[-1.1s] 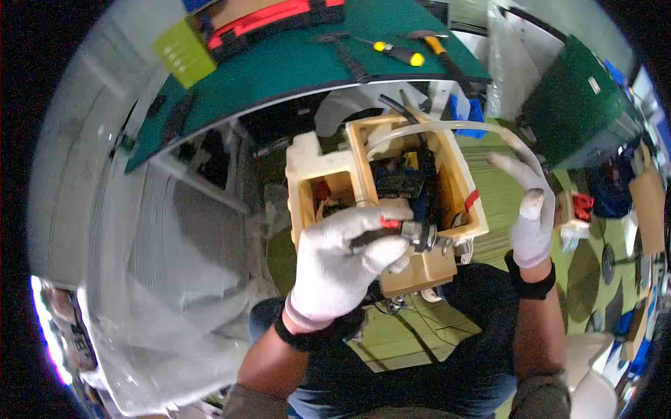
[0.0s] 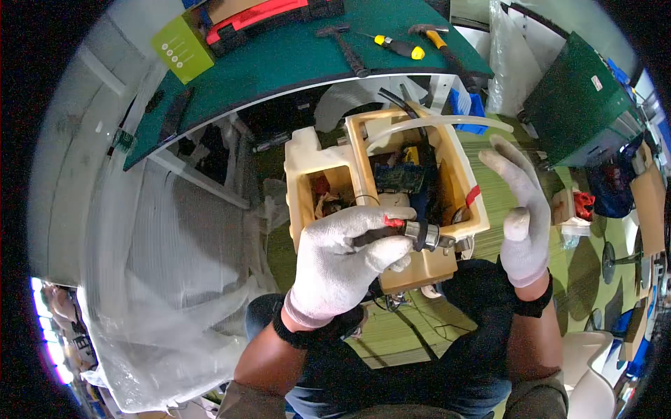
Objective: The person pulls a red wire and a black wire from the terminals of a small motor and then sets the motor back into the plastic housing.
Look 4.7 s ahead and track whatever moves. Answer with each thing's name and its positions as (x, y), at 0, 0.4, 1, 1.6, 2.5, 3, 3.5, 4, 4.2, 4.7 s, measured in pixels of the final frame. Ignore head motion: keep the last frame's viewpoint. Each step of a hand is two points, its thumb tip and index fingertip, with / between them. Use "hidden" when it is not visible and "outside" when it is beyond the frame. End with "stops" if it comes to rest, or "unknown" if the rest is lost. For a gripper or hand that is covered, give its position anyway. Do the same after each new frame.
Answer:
small motor with red and black wiring: (415, 233) (413, 233) (414, 232) (421, 236) (416, 229) (415, 231) (413, 224) stops
right hand: (511, 214)/(491, 156) (485, 232)/(479, 184) (435, 334)/(429, 248) (449, 286)/(458, 206) (507, 360)/(473, 276) (445, 322)/(438, 206) (554, 361)/(513, 301) (566, 354)/(528, 299) (510, 319)/(501, 278) (461, 286)/(476, 253)

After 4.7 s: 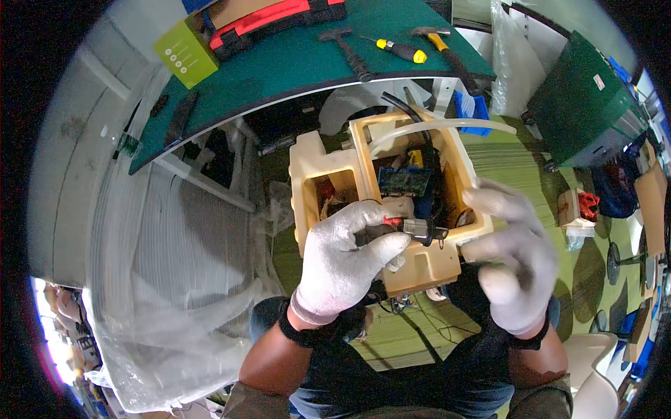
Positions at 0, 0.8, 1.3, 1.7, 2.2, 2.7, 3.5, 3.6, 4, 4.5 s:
right hand: (462, 291)/(477, 258) (455, 294)/(451, 232) (472, 237)/(461, 186) (487, 206)/(487, 166) (478, 213)/(471, 170) (438, 285)/(447, 202) (505, 376)/(500, 314) (495, 341)/(502, 301) (446, 295)/(451, 255) (499, 305)/(486, 285)

